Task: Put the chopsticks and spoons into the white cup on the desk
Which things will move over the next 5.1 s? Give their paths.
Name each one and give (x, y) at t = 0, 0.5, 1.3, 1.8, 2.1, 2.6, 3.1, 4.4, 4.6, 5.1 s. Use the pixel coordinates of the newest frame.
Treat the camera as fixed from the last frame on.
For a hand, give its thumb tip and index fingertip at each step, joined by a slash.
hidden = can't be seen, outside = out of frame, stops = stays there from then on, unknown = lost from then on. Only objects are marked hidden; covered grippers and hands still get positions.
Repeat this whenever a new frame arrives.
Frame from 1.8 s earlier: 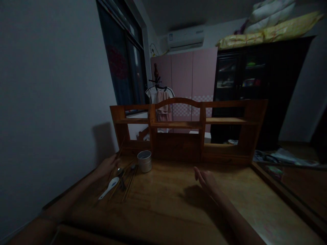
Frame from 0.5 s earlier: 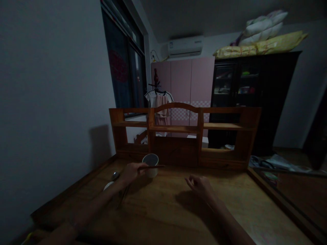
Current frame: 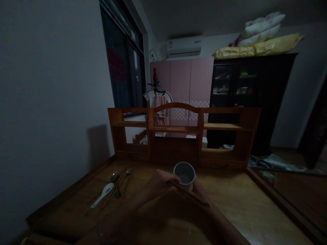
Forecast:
white cup: (184, 177) (185, 180) (181, 184) (182, 182) (182, 183) (181, 182) (180, 182) (171, 183) stops
pair of wooden chopsticks: (187, 193) (164, 164) (167, 163) (168, 162) (166, 164) (172, 159) (171, 156) (174, 169) (170, 174) (169, 183)
left hand: (176, 185)/(181, 183) (163, 158)/(169, 159) (169, 166)/(170, 161) (166, 165)/(170, 162) (168, 167)/(169, 163) (170, 167)/(171, 164) (169, 167)/(171, 166) (160, 163)/(146, 153) (160, 164)/(146, 153) (163, 168)/(148, 156)
right hand: (182, 189)/(185, 170) (183, 184)/(185, 168) (180, 185)/(180, 170) (180, 197)/(180, 178) (180, 198)/(179, 179) (180, 199)/(179, 179) (183, 191)/(184, 169) (168, 168)/(171, 171) (165, 173)/(169, 177) (164, 180)/(168, 183)

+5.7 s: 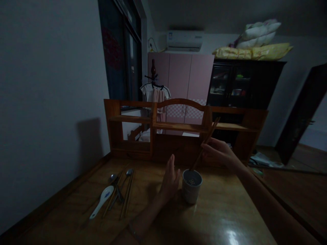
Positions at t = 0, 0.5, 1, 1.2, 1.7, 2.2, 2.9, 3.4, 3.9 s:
white cup: (192, 186) (192, 186) (192, 186) (192, 186) (192, 186) (189, 186) (139, 163) (143, 161) (143, 161)
pair of wooden chopsticks: (204, 146) (194, 156) (196, 154) (197, 154) (216, 165) (190, 177) (130, 157) (131, 187) (131, 193)
left hand: (179, 170)/(173, 157) (184, 177)/(184, 164) (182, 181)/(183, 168) (185, 182)/(186, 168) (139, 170)/(128, 166) unknown
right hand: (204, 145)/(203, 146) (196, 151)/(195, 152) (198, 146)/(199, 150) (199, 148)/(199, 152) (214, 153)/(210, 159) (191, 184)/(194, 185) (136, 163)/(137, 161) (124, 188)/(129, 167) (133, 172)/(139, 165)

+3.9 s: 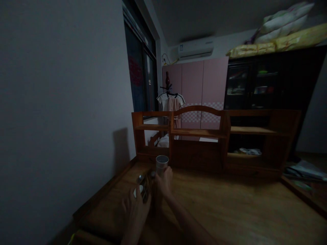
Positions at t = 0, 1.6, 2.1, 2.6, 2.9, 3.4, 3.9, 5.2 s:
white ceramic spoon: (136, 193) hidden hidden (188, 221) (196, 223) (193, 224) hidden (210, 217)
metal spoon: (141, 179) hidden hidden (207, 186) stops
right hand: (158, 173)/(162, 168) (243, 196)/(240, 200) (293, 237)/(285, 240) (298, 233)/(291, 244) (295, 231)/(289, 242) (290, 231)/(286, 239) (292, 231)/(288, 240) (289, 238)/(285, 238)

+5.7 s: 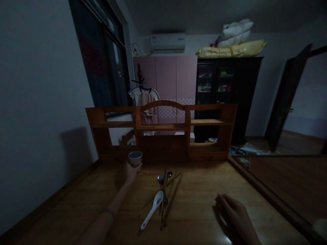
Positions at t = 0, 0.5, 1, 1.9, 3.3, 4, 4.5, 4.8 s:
white cup: (135, 161) (188, 164) (190, 167) stops
pair of wooden chopsticks: hidden hidden hidden hidden (165, 177) (188, 190) (189, 191) (191, 189)
left hand: (142, 162)/(132, 158) (195, 170)/(187, 158) (196, 175)/(186, 161) (183, 173)/(178, 162) (169, 169)/(167, 171) (189, 195)/(194, 194) unknown
right hand: (220, 198)/(220, 206) (221, 198)/(221, 206) (222, 196)/(219, 205) (222, 196)/(219, 206) (221, 198)/(219, 205) (192, 181)/(188, 178) (193, 179)/(191, 181) (194, 178)/(192, 180)

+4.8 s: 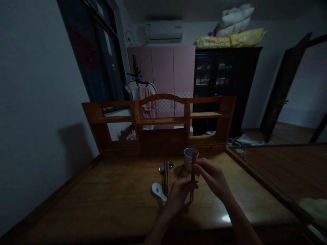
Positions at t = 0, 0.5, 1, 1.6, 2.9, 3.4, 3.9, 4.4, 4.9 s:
pair of wooden chopsticks: (193, 177) (195, 176) (194, 176) (194, 178) (175, 179) (177, 173) (187, 176) (189, 177) (190, 179)
wooden chopstick: (174, 192) (174, 192) (174, 192) (174, 192) hidden (165, 167) (185, 174) (188, 177) (190, 179)
left hand: (195, 184)/(199, 183) (183, 176)/(183, 177) (169, 178)/(167, 177) (169, 175)/(165, 176) (166, 173)/(165, 174) (166, 163)/(168, 167) (189, 178)/(188, 174) (191, 184)/(191, 179) (188, 181)/(188, 180)
right hand: (196, 166)/(194, 168) (198, 167)/(196, 167) (197, 168)/(195, 167) (195, 174)/(194, 171) (171, 165)/(175, 166) (173, 161)/(175, 165) (189, 165)/(186, 164) (190, 171)/(189, 173) (193, 172)/(191, 175)

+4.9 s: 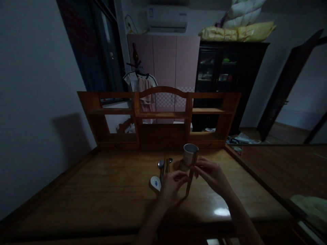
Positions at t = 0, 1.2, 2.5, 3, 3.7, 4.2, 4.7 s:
pair of wooden chopsticks: (192, 174) (194, 175) (196, 169) (200, 169) (198, 173) (200, 171) (182, 174)
wooden chopstick: (192, 174) (194, 175) (196, 169) (201, 170) (199, 173) (203, 170) (204, 180)
wooden chopstick: (166, 170) (171, 157) (184, 197) (172, 177) (174, 186) (174, 186) hidden
left hand: (188, 176)/(188, 175) (169, 150)/(169, 152) (182, 171)/(186, 175) (185, 193)/(184, 182) (203, 180)/(205, 178) (204, 179)/(205, 177) (190, 175)/(188, 176)
right hand: (195, 168)/(192, 170) (198, 168)/(196, 170) (198, 164)/(198, 166) (204, 161)/(204, 163) (201, 170)/(201, 174) (204, 166)/(201, 169) (204, 165)/(200, 165)

